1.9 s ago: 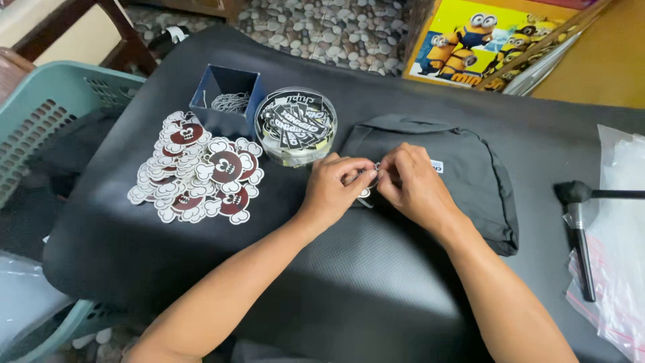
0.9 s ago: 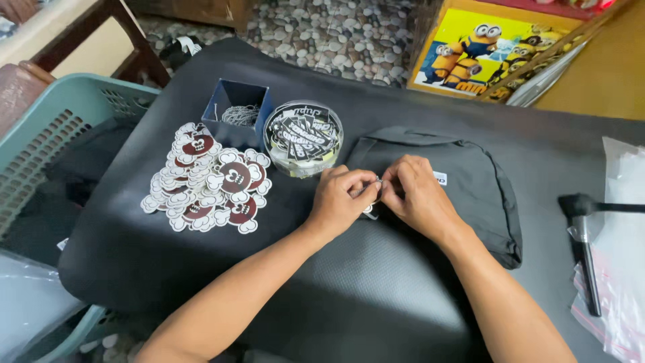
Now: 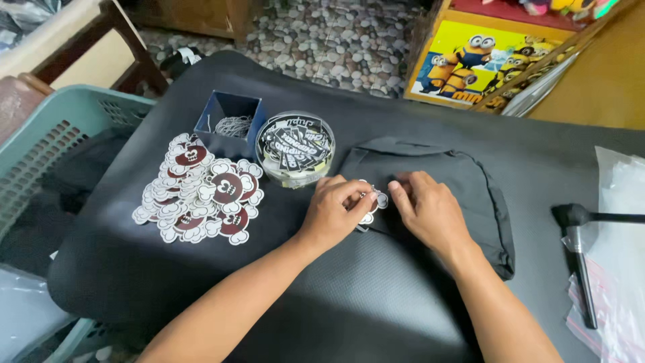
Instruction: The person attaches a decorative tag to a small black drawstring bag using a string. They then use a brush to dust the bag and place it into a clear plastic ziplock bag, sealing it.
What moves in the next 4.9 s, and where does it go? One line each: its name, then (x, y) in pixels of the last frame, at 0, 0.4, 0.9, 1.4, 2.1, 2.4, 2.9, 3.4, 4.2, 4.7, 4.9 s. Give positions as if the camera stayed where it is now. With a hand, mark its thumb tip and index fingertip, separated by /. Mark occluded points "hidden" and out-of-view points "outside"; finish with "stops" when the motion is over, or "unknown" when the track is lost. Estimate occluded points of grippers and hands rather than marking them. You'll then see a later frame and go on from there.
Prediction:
black fabric pouch with white label: (448, 197) (448, 197) (448, 197) (448, 197) (448, 197) (420, 199) (421, 206) (440, 221) (452, 227) (428, 220) (430, 219)
maroon skull-and-crossbones tag: (371, 202) (366, 202) (363, 204) (379, 185) (375, 181) (386, 200) stops
black makeup brush: (580, 262) (580, 262) (580, 262) (580, 262) (580, 262) (580, 262) (580, 262) (580, 262) (548, 227) (512, 238) (502, 229)
left hand: (371, 198)/(371, 194) (371, 196)/(374, 193) (364, 188)/(364, 185) (365, 194)/(363, 192) (371, 212)/(364, 188) (372, 219)/(367, 190) (369, 235)/(358, 197) (364, 243)/(362, 213) (370, 222)/(366, 198) (396, 167)/(393, 164) (397, 156)/(394, 160)
right hand: (393, 186)/(399, 182) (375, 206)/(383, 193) (376, 209)/(384, 182) (393, 178)/(402, 153) (404, 181)/(411, 176) (407, 187)/(419, 156) (481, 214)/(508, 195) (527, 257)/(543, 238) (552, 269)/(562, 239) (524, 266)/(528, 252) (513, 257)/(517, 240)

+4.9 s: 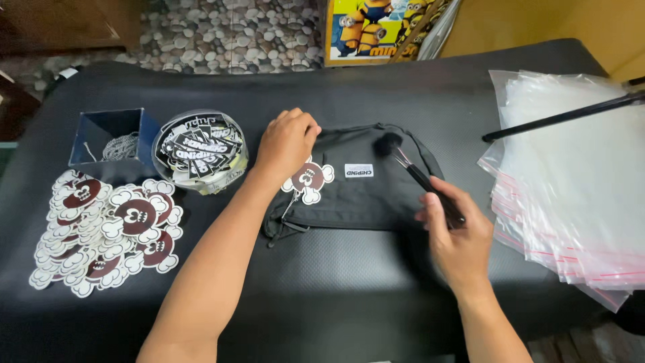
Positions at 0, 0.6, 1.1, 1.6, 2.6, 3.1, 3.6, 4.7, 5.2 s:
black fabric pouch with white label: (358, 184) (358, 182) (356, 182) (365, 180) (358, 180) (360, 178) (369, 179) (398, 175) (390, 158)
maroon skull-and-crossbones tag: (307, 178) (307, 178) (307, 178) (307, 178) (307, 178) (307, 178) (307, 178) (325, 185) hidden
black makeup brush: (416, 174) (350, 168) (419, 152) (474, 192) (358, 145) (367, 169) (441, 217) (484, 141) (544, 87)
left hand: (314, 130)/(312, 134) (314, 125)/(312, 129) (315, 128)/(313, 130) (316, 128)/(312, 134) (303, 140)/(318, 116) (304, 125)/(312, 113) (320, 145)/(319, 126) (339, 225)/(341, 194) (329, 194)/(333, 185)
right hand: (432, 198)/(431, 181) (365, 181)/(359, 166) (427, 165)/(427, 154) (496, 203)/(492, 199) (378, 149)/(370, 144) (377, 180)/(371, 172) (468, 222)/(459, 218) (483, 190)/(506, 190) (566, 136)/(571, 86)

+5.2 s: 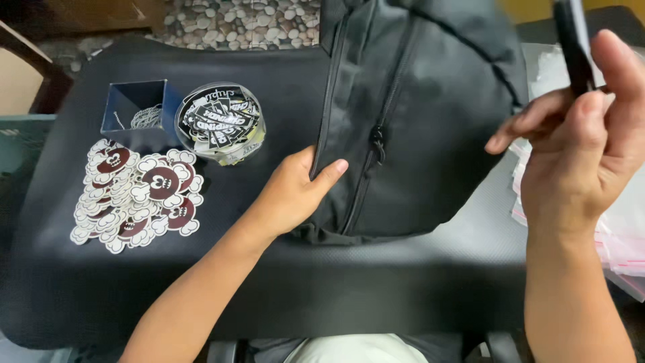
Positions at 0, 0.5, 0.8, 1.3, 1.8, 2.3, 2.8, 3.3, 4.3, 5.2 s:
black fabric pouch with white label: (403, 121) (354, 162) stops
black makeup brush: (574, 45) (395, 174) (381, 132) (362, 117) (393, 123) (408, 216) (480, 163) (436, 138) (418, 175) (515, 158)
left hand: (342, 163)/(347, 155) (315, 159)/(312, 158) (307, 163)/(314, 162) (307, 160)/(315, 159) (315, 160)/(303, 161) (317, 160)/(308, 159) (317, 160)/(327, 158) (317, 162)/(329, 158) (314, 153)/(330, 160) (325, 170)/(334, 150)
right hand: (594, 97)/(605, 42) (434, 155)/(426, 164) (404, 126)/(398, 126) (392, 116)/(383, 110) (423, 116)/(417, 120) (453, 220)/(441, 215) (509, 172)/(504, 171) (460, 142)/(456, 142) (459, 174)/(445, 175) (504, 188)/(505, 180)

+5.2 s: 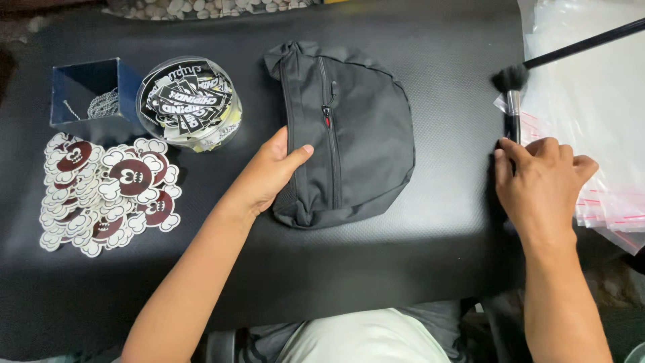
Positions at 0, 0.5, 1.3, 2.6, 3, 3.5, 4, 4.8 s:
black fabric pouch with white label: (343, 136) (462, 78) (372, 188) (374, 195) (375, 194) (377, 193) (376, 193) (373, 188)
black makeup brush: (513, 119) (516, 102) (510, 121) (417, 159) (426, 154) (450, 174) (407, 113) (415, 160)
left hand: (311, 148)/(319, 125) (345, 156)/(395, 146) (303, 130)/(291, 104) (420, 109)/(412, 113) (416, 107)/(411, 114) (420, 111)/(413, 115) (330, 102)/(332, 96) (303, 129)/(295, 113)
right hand: (501, 152)/(501, 143) (439, 108)/(447, 75) (492, 159)/(514, 140) (415, 175)/(416, 156) (428, 169)/(429, 154) (465, 164)/(469, 179) (419, 120)/(413, 109) (434, 171)/(426, 163)

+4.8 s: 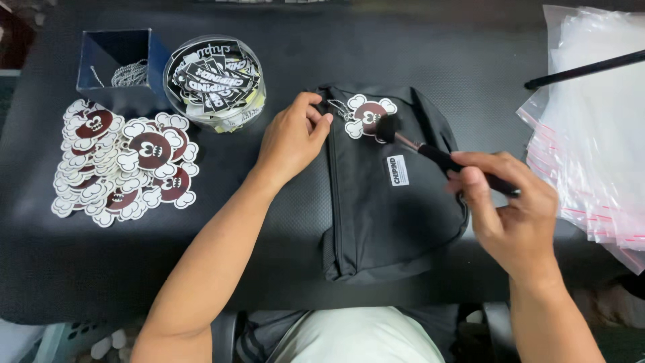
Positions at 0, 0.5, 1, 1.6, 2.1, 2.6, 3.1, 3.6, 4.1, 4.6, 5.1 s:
black makeup brush: (441, 158) (458, 226) (460, 74) (487, 218) (553, 190) (579, 148) (544, 131) stops
clear ziplock bag with red seal: hidden hidden hidden hidden hidden outside outside outside outside (445, 164) (389, 146)
left hand: (328, 118)/(321, 103) (328, 122)/(321, 105) (336, 133)/(322, 104) (336, 132)/(325, 104) (334, 132)/(324, 105) (333, 132)/(324, 106) (335, 130)/(325, 103) (333, 131)/(323, 105) (331, 129)/(319, 101) (361, 176)/(364, 135) (328, 103)/(335, 99)
right hand: (466, 168)/(457, 160) (486, 195)/(465, 207) (438, 87)/(436, 74) (517, 199)/(493, 204) (560, 191)/(538, 194) (533, 178)/(532, 160) (535, 186)/(542, 166) (627, 186)/(623, 186) outside (344, 206)/(341, 192) (460, 199)/(475, 177)

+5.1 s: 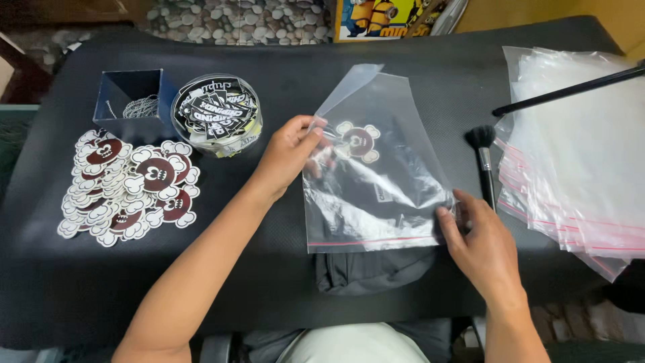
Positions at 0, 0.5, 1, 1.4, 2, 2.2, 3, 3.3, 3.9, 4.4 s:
black fabric pouch with white label: (375, 207) (375, 207) (375, 207) (375, 207) (375, 207) (375, 207) (375, 207) (383, 202) (389, 213) (396, 200)
maroon skull-and-crossbones tag: (357, 142) (357, 142) (357, 142) (357, 142) (357, 142) (357, 142) (357, 142) (357, 142) (361, 165) (374, 153)
clear ziplock bag with red seal: (375, 166) (370, 96) (373, 85) (352, 76) (359, 81) (361, 80) (367, 82) (354, 78) (350, 78) (346, 77)
left hand: (320, 130)/(327, 127) (324, 62)/(284, 39) (349, 129)/(353, 119) (331, 106)/(336, 95) (351, 121)/(344, 124) (357, 125)/(349, 123) (335, 108)/(336, 104) (319, 91)/(320, 89) (320, 94)/(318, 88) (324, 97)/(322, 94)
right hand: (443, 213)/(456, 194) (443, 124)/(439, 109) (427, 102)/(424, 92) (429, 108)/(428, 105) (404, 108)/(404, 120) (406, 105)/(408, 120) (406, 107)/(416, 120) (393, 141)/(409, 120) (413, 151)/(415, 132) (428, 140)/(435, 130)

